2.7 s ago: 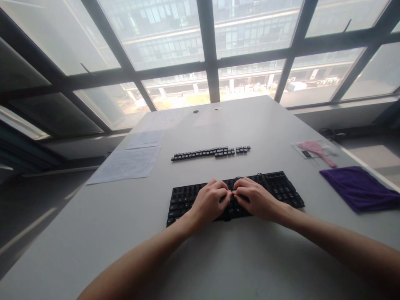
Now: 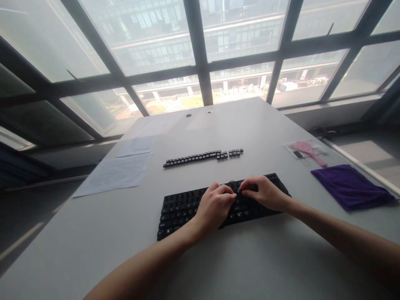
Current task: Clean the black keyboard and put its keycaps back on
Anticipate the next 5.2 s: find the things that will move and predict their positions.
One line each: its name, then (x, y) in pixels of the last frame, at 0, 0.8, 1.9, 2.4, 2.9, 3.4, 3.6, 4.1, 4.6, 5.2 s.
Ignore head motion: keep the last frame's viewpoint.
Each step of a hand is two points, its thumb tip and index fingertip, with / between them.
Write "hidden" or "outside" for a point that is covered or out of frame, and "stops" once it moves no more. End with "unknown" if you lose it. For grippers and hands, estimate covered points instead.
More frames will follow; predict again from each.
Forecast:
black keycap: hidden (218, 158) (218, 159) (224, 166) (250, 191) (250, 192) (251, 192) (250, 192) (250, 192) hidden
black keycap: hidden (221, 157) (222, 158) (228, 161) (254, 188) (254, 191) stops
left hand: (235, 199)/(238, 199) (234, 201)/(238, 200) (218, 160)/(219, 162) (224, 167)/(225, 166) (249, 191)/(250, 190) (250, 192)/(252, 193) (249, 192)/(252, 193) (250, 191)/(250, 195) (249, 192)/(251, 195) (250, 193)/(249, 198)
right hand: (243, 192)/(241, 193) (243, 198)/(239, 203) (224, 159)/(224, 161) (229, 161)/(229, 164) (256, 189)/(255, 190) (255, 191)/(253, 194) (255, 191)/(252, 193) (255, 189)/(253, 192) (255, 190)/(253, 195) (255, 191)/(257, 197)

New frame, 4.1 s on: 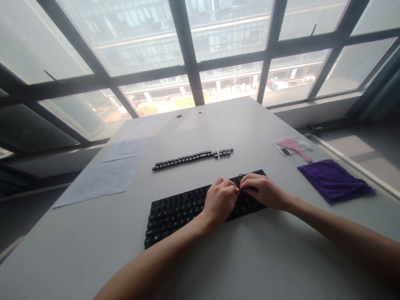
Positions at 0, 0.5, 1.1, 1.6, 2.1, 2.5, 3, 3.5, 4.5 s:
black keycap: (216, 157) (216, 157) (216, 157) (216, 156) (214, 157) (236, 174) (245, 187) (246, 189) hidden
left hand: (238, 191)/(239, 194) (238, 191)/(240, 194) (239, 193)/(239, 197) (240, 201)/(240, 203) (240, 201)/(239, 204) (245, 202)/(246, 191) (246, 204)/(247, 191) (246, 204)/(248, 192) (221, 155)/(223, 157)
right hand: (244, 188)/(242, 192) (244, 189)/(241, 194) (244, 191)/(246, 196) (218, 156)/(218, 159) (216, 157)/(217, 162) (237, 173)/(235, 173) (248, 187)/(246, 190) (248, 191)/(245, 195) (228, 155)/(225, 156)

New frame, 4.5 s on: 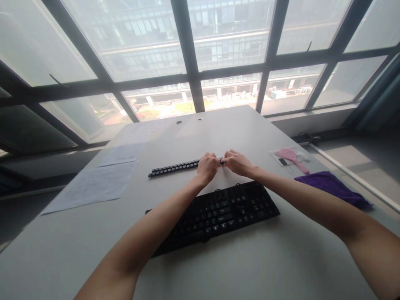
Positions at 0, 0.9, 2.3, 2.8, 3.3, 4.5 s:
black keycap: (219, 164) (216, 167) (219, 168) (222, 167) (227, 167) (255, 193)
black keycap: (224, 163) (224, 166) (227, 165) (227, 164) (231, 166) (260, 191)
left hand: (219, 164)/(221, 165) (215, 169)/(217, 168) (218, 169)/(220, 167) (221, 168)/(223, 165) (228, 170)/(230, 170) (255, 196)/(257, 194)
right hand: (226, 164)/(223, 165) (227, 166)/(223, 167) (230, 166)/(226, 166) (230, 165)/(227, 166) (234, 167)/(230, 168) (262, 193)/(258, 197)

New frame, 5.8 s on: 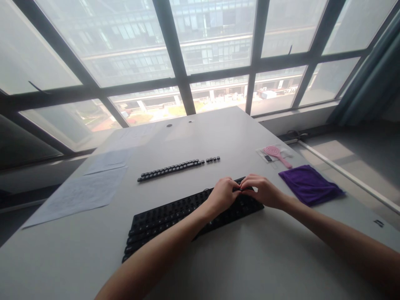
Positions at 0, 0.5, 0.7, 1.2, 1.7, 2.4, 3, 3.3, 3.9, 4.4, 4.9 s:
black keycap: hidden hidden hidden (140, 182) (140, 182) (140, 182) (140, 182) (139, 185) (129, 198) (130, 230) (126, 232)
black keycap: hidden hidden hidden (143, 181) (143, 181) (143, 181) (143, 181) (142, 184) (138, 193) (136, 225) (136, 227)
left hand: (241, 192)/(243, 193) (236, 192)/(239, 189) (237, 193)/(241, 191) (240, 193)/(242, 198) (241, 199)/(242, 198) (188, 182)/(191, 174) (134, 186)/(136, 182) (138, 185)/(142, 182) (128, 199)/(130, 198) (129, 232)/(134, 228) (127, 232)/(132, 232)
right hand: (244, 192)/(242, 193) (244, 191)/(242, 191) (244, 191)/(241, 193) (244, 191)/(242, 194) (245, 195)/(245, 200) (233, 182)/(228, 184) (148, 181)/(148, 182) (143, 183)/(145, 184) (139, 193)/(139, 194) (139, 225)/(138, 228) (140, 226)/(139, 230)

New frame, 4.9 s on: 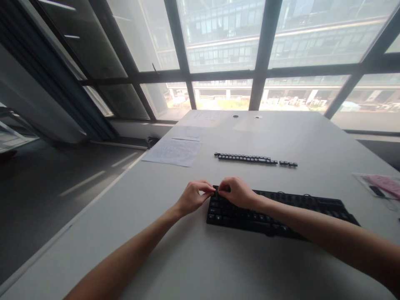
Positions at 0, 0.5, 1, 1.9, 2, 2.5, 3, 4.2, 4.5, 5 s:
black keycap: hidden (221, 158) (221, 158) (220, 159) (220, 159) (220, 164) (227, 191) (228, 193) stops
black keycap: hidden (225, 158) (225, 158) (223, 159) (223, 159) (226, 167) (232, 191) (232, 193) stops
left hand: (215, 193)/(217, 194) (208, 194)/(219, 196) (207, 195)/(217, 197) (220, 161)/(222, 157) (219, 161)/(221, 158) (220, 164)/(220, 165) (225, 192)/(226, 193) (225, 194)/(228, 198) stops
right hand: (221, 193)/(220, 195) (220, 195)/(221, 201) (220, 197)/(221, 202) (224, 160)/(223, 161) (224, 160)/(223, 162) (226, 167)/(225, 168) (232, 193)/(229, 195) (231, 193)/(232, 201) (230, 195)/(233, 203) (230, 196)/(232, 204)

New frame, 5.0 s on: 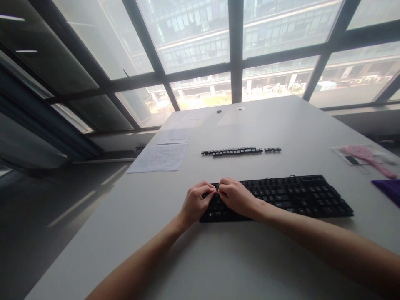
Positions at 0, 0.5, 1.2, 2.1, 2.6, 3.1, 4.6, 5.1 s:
black keycap: (214, 156) (214, 156) (213, 156) (222, 181) (224, 188) (225, 189) hidden hidden
black keycap: (217, 155) (217, 155) (217, 155) (223, 173) (229, 187) (229, 188) hidden hidden
left hand: (215, 191)/(218, 195) (211, 181)/(214, 183) (213, 156)/(216, 156) (221, 181)/(222, 181) (223, 189)/(226, 190) (224, 190)/(228, 193) (222, 178)/(224, 180) (220, 155)/(223, 155)
right hand: (220, 192)/(223, 200) (221, 188)/(222, 194) (218, 154)/(218, 158) (225, 173)/(224, 174) (231, 188)/(228, 189) (231, 189)/(229, 193) (233, 184)/(230, 187) (228, 154)/(226, 155)

